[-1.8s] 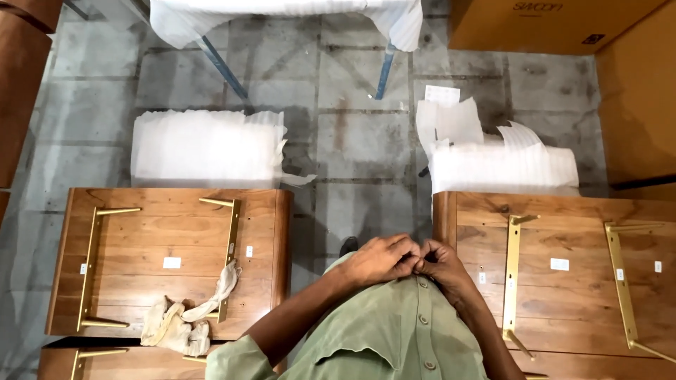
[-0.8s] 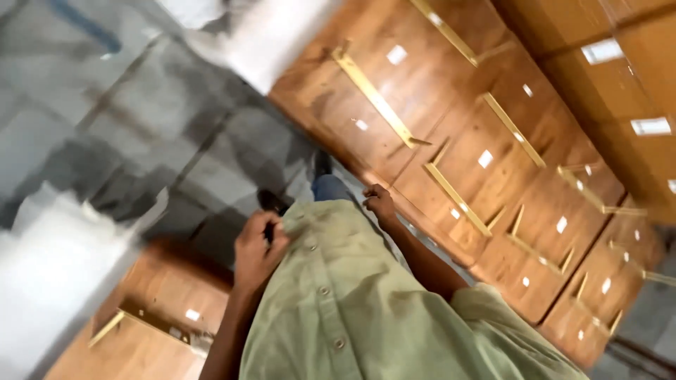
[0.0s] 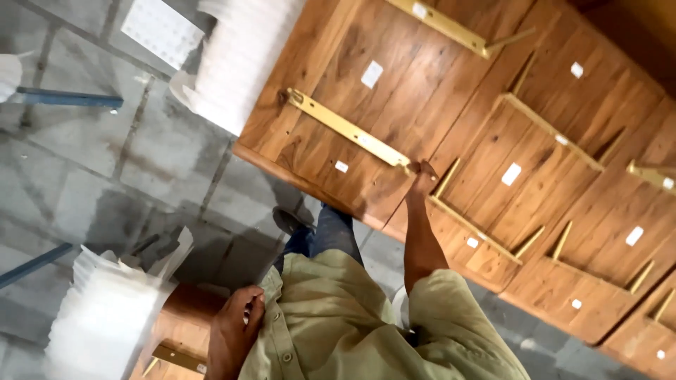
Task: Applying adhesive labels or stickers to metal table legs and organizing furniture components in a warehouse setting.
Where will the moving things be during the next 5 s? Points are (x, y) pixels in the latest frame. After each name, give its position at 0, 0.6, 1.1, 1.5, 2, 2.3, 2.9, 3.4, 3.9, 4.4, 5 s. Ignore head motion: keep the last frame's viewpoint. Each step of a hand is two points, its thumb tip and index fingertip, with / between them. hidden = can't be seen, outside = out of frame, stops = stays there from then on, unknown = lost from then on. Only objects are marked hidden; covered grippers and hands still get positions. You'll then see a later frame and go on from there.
gold metal leg bracket: (349, 130) (273, 222) (173, 339) (172, 335) (177, 363) (185, 353) (187, 355) (182, 358) (194, 332) (155, 351) (157, 376)
small white sticker: (362, 139) (285, 190) (195, 287) (193, 283) (212, 310) (219, 301) (225, 303) (227, 300) (236, 294) (185, 337) (191, 313)
left hand: (261, 298)/(257, 290) (239, 291)/(220, 275) (211, 340)/(191, 341) (212, 342)/(198, 332) (216, 343)/(197, 333) (219, 338)/(201, 330) (221, 340)/(203, 332) (214, 341)/(198, 336) (225, 331)/(220, 321) (156, 362)/(201, 363) (168, 367)/(214, 367)
right hand: (425, 159)/(416, 160) (311, 186)/(334, 200) (116, 234)/(157, 239) (181, 337)/(158, 322) (205, 324)/(182, 314) (217, 313)/(203, 306) (224, 308)/(217, 303) (223, 302)/(217, 294) (239, 299)/(235, 287) (172, 355)/(130, 354) (173, 339)/(133, 327)

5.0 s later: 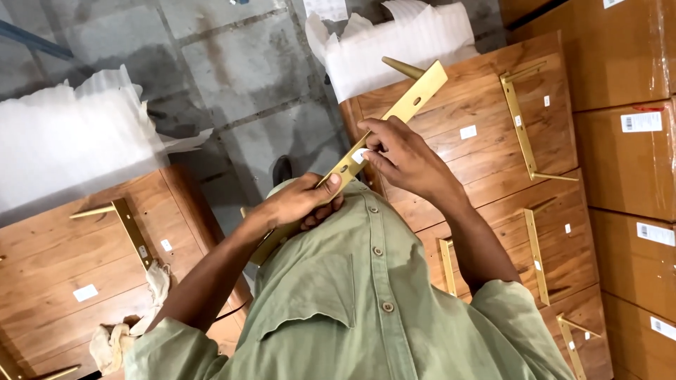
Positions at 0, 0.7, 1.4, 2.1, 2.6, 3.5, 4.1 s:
gold metal leg bracket: (344, 169) (346, 174) (346, 172) (338, 175) (324, 171) (310, 179) (381, 159)
small white sticker: (359, 155) (361, 158) (362, 160) (357, 162) (349, 168) (334, 178) hidden
left hand: (338, 173)/(331, 211) (343, 189)/(330, 215) (341, 184)/(328, 210) (338, 189)/(324, 213) (324, 186)/(310, 211) (308, 194)/(285, 212) (354, 162)/(358, 148)
right hand: (364, 156)/(361, 121) (356, 171)/(368, 153) (370, 153)/(370, 136) (351, 171)/(365, 143) (347, 163)/(346, 143) (361, 182)/(346, 159) (368, 174)/(374, 171)

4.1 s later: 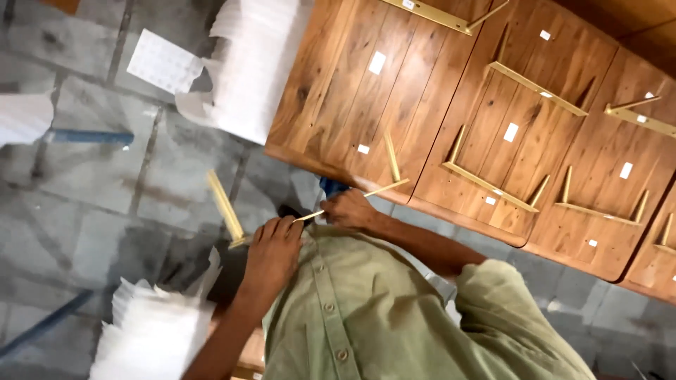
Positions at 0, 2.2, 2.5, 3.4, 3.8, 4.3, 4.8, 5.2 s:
gold metal leg bracket: (320, 212) (310, 103) stops
gold metal leg bracket: (420, 9) (406, 24) outside (220, 206) (214, 209) (239, 202) (250, 209) (245, 214)
small white sticker: (408, 4) (399, 18) outside (230, 215) (226, 219) (244, 222) (254, 225) (252, 227)
right hand: (327, 219)/(329, 211) (495, 57)/(490, 62) (446, 23)/(448, 42) (155, 90)/(163, 75) (214, 226)/(193, 219) (242, 230)/(222, 232) (255, 230)/(239, 231) (249, 237)/(239, 231)

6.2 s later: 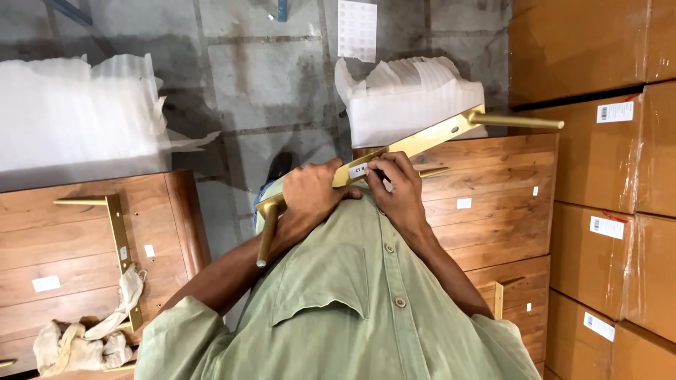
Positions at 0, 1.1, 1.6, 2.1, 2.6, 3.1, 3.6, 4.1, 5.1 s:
gold metal leg bracket: (374, 160) (372, 160) (375, 157) (374, 158) (373, 162) (370, 169) (370, 170) (374, 169) (381, 176)
small white sticker: (358, 171) (356, 170) (358, 166) (358, 168) (359, 172) (359, 178) (368, 186) (401, 179) (402, 169)
left hand: (363, 196)/(336, 174) (363, 195)/(338, 178) (364, 193)/(339, 174) (366, 194)/(338, 175) (366, 196)/(340, 175) (366, 197)/(338, 176) (367, 197)/(339, 179) (364, 188)/(350, 185) (363, 193)/(337, 206)
right hand: (368, 171)/(370, 162) (366, 169)/(366, 162) (368, 170)/(372, 156) (369, 170)/(369, 160) (369, 169)/(372, 162) (366, 180)/(371, 166) (375, 184)/(378, 178) (403, 174)/(414, 170) (406, 166)/(415, 161)

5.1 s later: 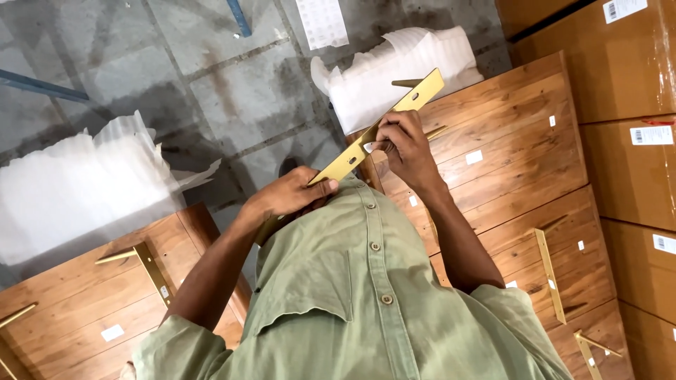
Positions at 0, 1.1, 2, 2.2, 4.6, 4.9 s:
gold metal leg bracket: (352, 160) (360, 170) (376, 173) (382, 176) (510, 159) (514, 151)
left hand: (338, 182)/(321, 202) (341, 194)/(319, 206) (358, 196)/(336, 200) (363, 196)/(346, 198) unknown
right hand: (376, 142)/(379, 136) (384, 153)/(375, 148) (392, 174)/(392, 159) (389, 178)/(391, 166) (491, 152)/(494, 155) (498, 148)/(507, 147)

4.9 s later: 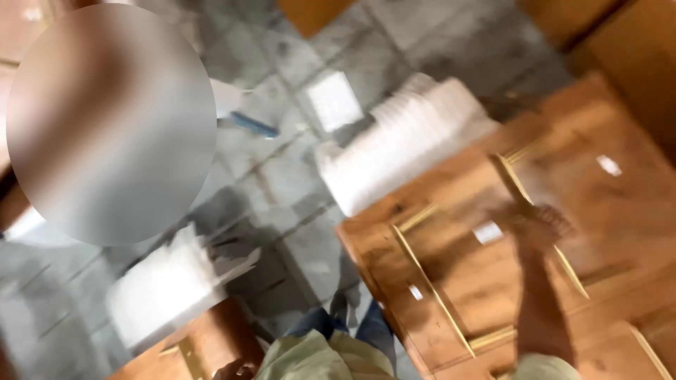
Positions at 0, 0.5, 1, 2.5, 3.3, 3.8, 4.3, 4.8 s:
left hand: (251, 364)/(252, 358) (276, 356)/(280, 350) outside outside unknown
right hand: (523, 218)/(538, 214) outside/(417, 365) outside outside outside outside outside unknown

